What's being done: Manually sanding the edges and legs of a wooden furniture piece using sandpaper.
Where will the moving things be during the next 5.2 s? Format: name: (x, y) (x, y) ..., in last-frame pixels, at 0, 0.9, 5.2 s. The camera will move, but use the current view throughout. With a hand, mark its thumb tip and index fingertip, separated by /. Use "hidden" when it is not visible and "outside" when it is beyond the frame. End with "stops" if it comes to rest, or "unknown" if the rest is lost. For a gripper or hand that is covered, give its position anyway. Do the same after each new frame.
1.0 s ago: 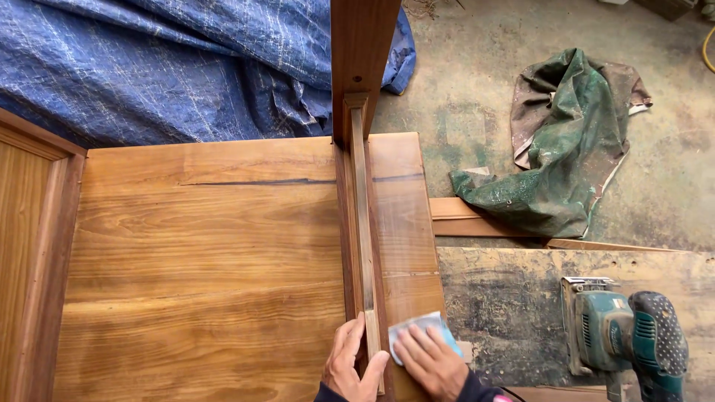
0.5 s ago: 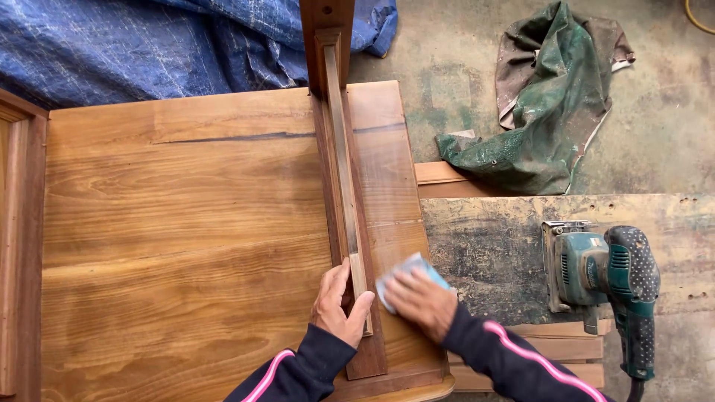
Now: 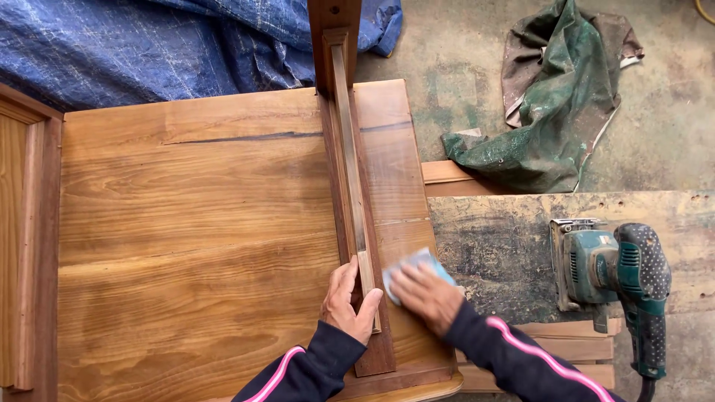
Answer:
blue and white sandpaper piece: (414, 272) (422, 198) (392, 135)
right hand: (419, 307)/(394, 286) (426, 225)/(408, 207) (384, 157)/(374, 137)

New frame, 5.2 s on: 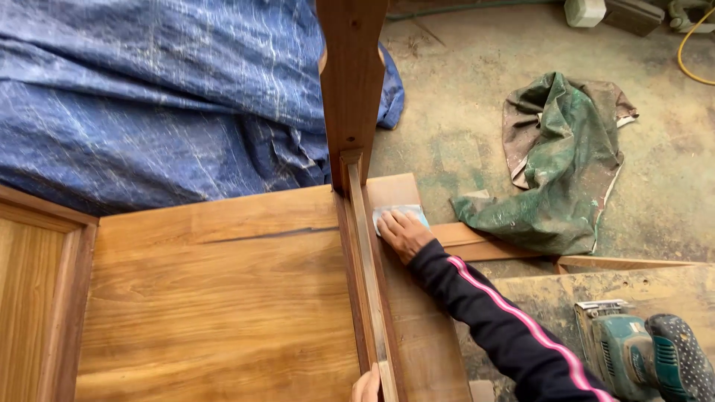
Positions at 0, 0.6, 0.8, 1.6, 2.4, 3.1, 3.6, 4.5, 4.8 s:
blue and white sandpaper piece: (399, 218) (412, 287) outside (423, 333) (429, 360) outside (428, 377) (423, 401) (426, 342)
right hand: (392, 239)/(381, 220) (405, 320)/(393, 299) outside (440, 361)/(418, 348) (450, 379)/(426, 370) outside/(432, 401) (435, 393)/(432, 382) outside/(429, 400) (432, 363)/(425, 353)

